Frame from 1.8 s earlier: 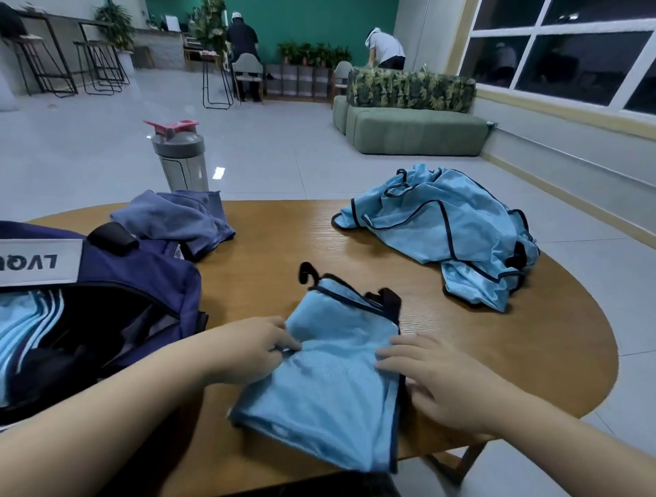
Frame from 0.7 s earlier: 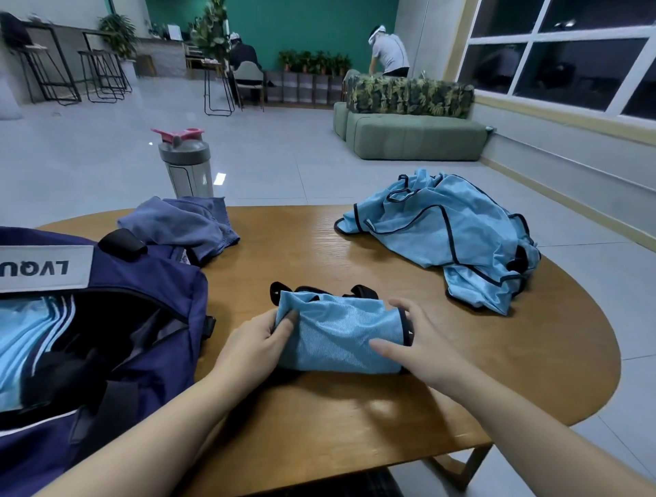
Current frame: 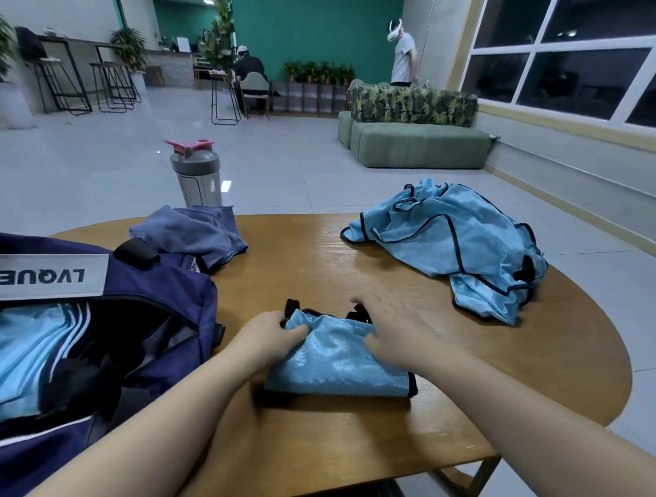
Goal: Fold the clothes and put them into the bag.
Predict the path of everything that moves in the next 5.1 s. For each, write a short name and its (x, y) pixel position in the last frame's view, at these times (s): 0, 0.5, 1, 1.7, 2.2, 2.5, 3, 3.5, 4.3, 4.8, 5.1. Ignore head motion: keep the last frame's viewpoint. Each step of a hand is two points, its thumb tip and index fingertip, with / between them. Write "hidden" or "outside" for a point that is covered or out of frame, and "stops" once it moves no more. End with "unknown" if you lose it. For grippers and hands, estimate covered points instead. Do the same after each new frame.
light blue vest with black trim: (338, 359) (328, 389) (306, 373) (304, 386) (293, 379) (240, 318) (75, 355) outside outside outside outside
navy duffel bag: (92, 343) (92, 343) (92, 343) (92, 343) (92, 343) (92, 343) (92, 343) outside outside outside outside
left hand: (307, 323)/(297, 336) (287, 356)/(284, 333) (281, 345)/(289, 343) (273, 368)/(269, 352) (241, 276)/(255, 284) (188, 288)/(203, 284) (71, 306)/(75, 296) outside (77, 354)/(69, 301) (94, 361)/(93, 317) (97, 350)/(97, 307)
right hand: (366, 326)/(349, 289) (313, 383)/(310, 353) (312, 352)/(314, 342) (313, 369)/(313, 362) (305, 351)/(297, 342) (260, 302)/(250, 289) (137, 321)/(125, 320) (25, 337)/(29, 328) (87, 268)/(85, 257) (62, 255)/(79, 237) (66, 256)/(82, 210)

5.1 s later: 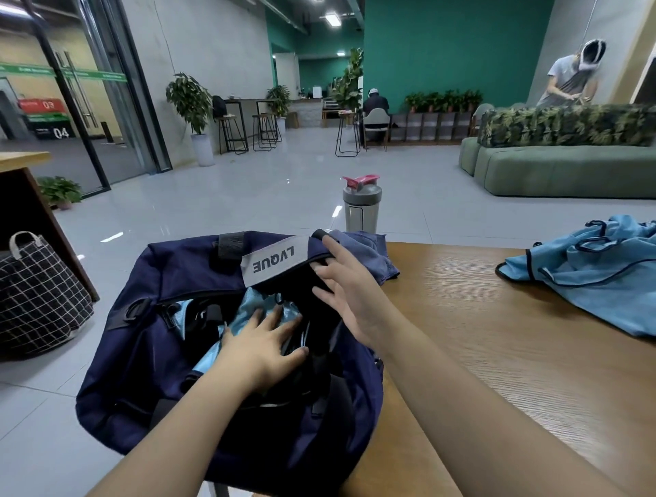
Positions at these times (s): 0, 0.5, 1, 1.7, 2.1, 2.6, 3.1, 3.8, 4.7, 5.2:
light blue vest with black trim: (246, 323) (221, 354) (275, 337) stops
light blue vest with black trim: (603, 273) (603, 273) (603, 273) (603, 273) outside (633, 324) (572, 354) (527, 383) (552, 391) (513, 408)
navy duffel bag: (234, 354) (233, 353) (307, 333) stops
left hand: (307, 345)/(303, 309) (311, 332)/(301, 327) (458, 319)/(448, 301) (465, 339)/(449, 315) (468, 339)/(456, 319) (486, 346)/(484, 317) (483, 343)/(482, 371) (482, 369)/(495, 363) (485, 338)/(493, 314) (496, 408)/(501, 403)
right hand: (316, 269)/(320, 234) (330, 292)/(328, 251) (522, 329)/(509, 311) outside outside/(655, 329) (507, 393)/(481, 372) (585, 364)/(591, 355) (619, 363)/(649, 357) (547, 415)/(536, 401) (541, 396)/(586, 371)

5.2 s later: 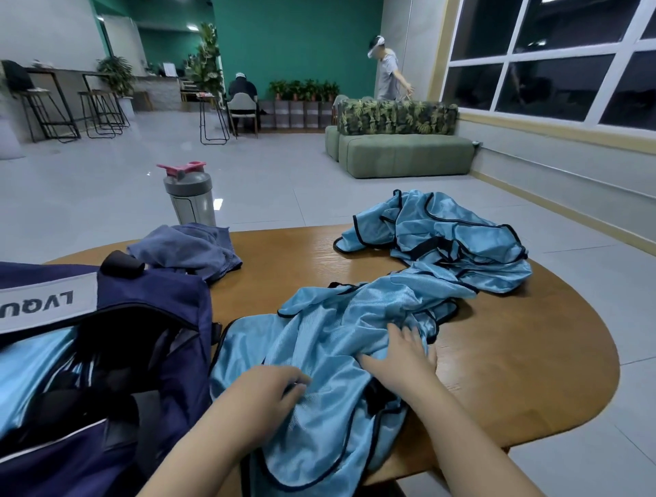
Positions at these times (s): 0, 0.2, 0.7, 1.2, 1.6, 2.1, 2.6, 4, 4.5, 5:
light blue vest with black trim: (328, 369) (323, 378) (322, 398) (324, 402) (334, 401) (329, 412) (335, 424) (340, 403) (315, 419) (312, 427)
left hand: (307, 375)/(316, 368) (310, 396)/(323, 395) (302, 358)/(298, 327) (250, 340)/(269, 326) (324, 351)/(307, 301) (306, 351)/(320, 345) (314, 371)/(312, 371) (236, 301)/(234, 261) (253, 319)/(232, 328) (256, 368)/(258, 335)
right hand: (353, 350)/(387, 318) (338, 360)/(341, 326) (354, 346)/(383, 361) (386, 333)/(394, 325) (372, 338)/(376, 337) (358, 351)/(372, 312) (349, 372)/(347, 358) (394, 260)/(405, 243) (314, 308)/(325, 326) (307, 309)/(300, 318)

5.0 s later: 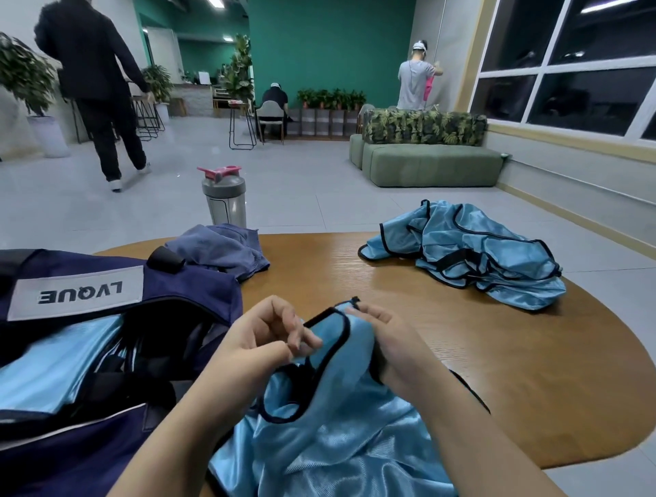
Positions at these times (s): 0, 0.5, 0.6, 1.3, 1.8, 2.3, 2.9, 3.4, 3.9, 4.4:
light blue vest with black trim: (343, 425) (352, 403) (356, 401) (353, 409) (353, 416) (353, 375) (355, 412) (347, 415) (353, 417) (351, 419)
left hand: (293, 363)/(295, 333) (355, 273)/(366, 259) (328, 267)/(355, 262) (327, 326)/(332, 282) (326, 351)/(335, 295) (345, 277)/(339, 201) (325, 314)/(319, 248) (314, 316)/(323, 273) (332, 327)/(330, 297) (328, 338)/(322, 255)
right hand: (339, 312)/(331, 320) (363, 261)/(345, 266) (373, 261)/(357, 269) (371, 299)/(373, 276) (366, 316)/(359, 280) (380, 262)/(394, 205) (405, 289)/(393, 288) (350, 313)/(337, 312) (373, 304)/(363, 290) (370, 326)/(359, 275)

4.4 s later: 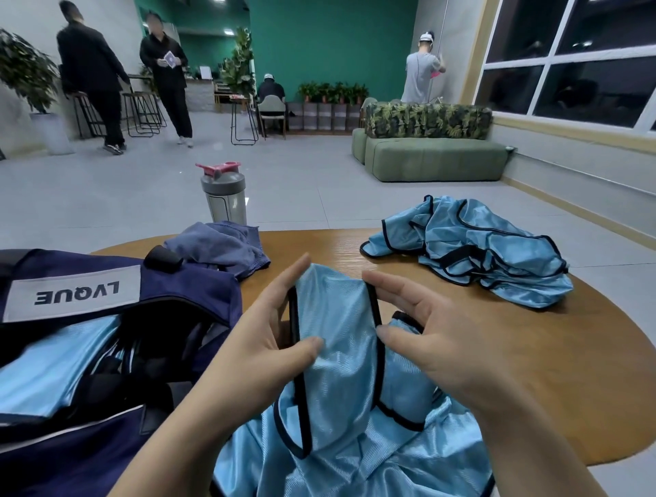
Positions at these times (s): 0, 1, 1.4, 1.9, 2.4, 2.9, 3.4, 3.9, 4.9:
light blue vest with black trim: (351, 425) (351, 421) (348, 425) (352, 429) (350, 429) (352, 431) (352, 432) (376, 439) (375, 425)
left hand: (327, 341)/(321, 255) (308, 347)/(304, 255) (303, 351)/(282, 245) (333, 343)/(339, 306) (323, 324)/(326, 292) (301, 316)/(309, 312) (306, 308)/(322, 311) (382, 371)/(399, 374) (351, 324)/(356, 344)
right hand: (370, 328)/(359, 276) (373, 327)/(365, 253) (368, 315)/(364, 259) (372, 314)/(358, 292) (360, 336)/(356, 309) (362, 325)/(372, 323) (360, 313)/(358, 315) (394, 280)/(396, 280) (398, 291)/(413, 298)

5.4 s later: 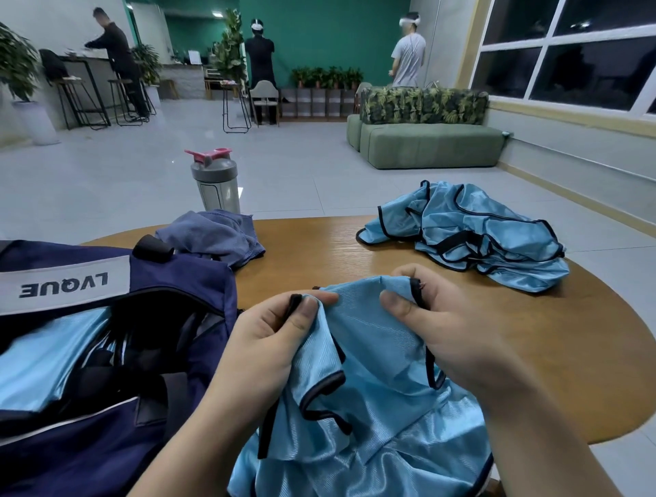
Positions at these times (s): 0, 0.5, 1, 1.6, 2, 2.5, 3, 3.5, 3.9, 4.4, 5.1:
light blue vest with black trim: (369, 410) (356, 413) (353, 429) (365, 424) (369, 430) (373, 423) (378, 421) (378, 406) (362, 368) (364, 294) (406, 149)
left hand: (316, 301)/(340, 299) (256, 289)/(264, 286) (347, 334)/(363, 309) (333, 306)/(334, 324) (355, 322)/(335, 328) (352, 335)/(346, 352) (363, 320)/(339, 346) (352, 294)/(342, 303) (357, 228)/(356, 225) (320, 116)/(308, 117) (372, 160)/(378, 152)
right hand: (381, 294)/(382, 299) (419, 269)/(426, 292) (345, 304)/(338, 305) (359, 302)/(354, 312) (359, 331)/(345, 340) (412, 323)/(397, 328) (439, 322)/(422, 325) (416, 293)/(415, 269) (390, 232)/(370, 242) (333, 98)/(354, 123) outside

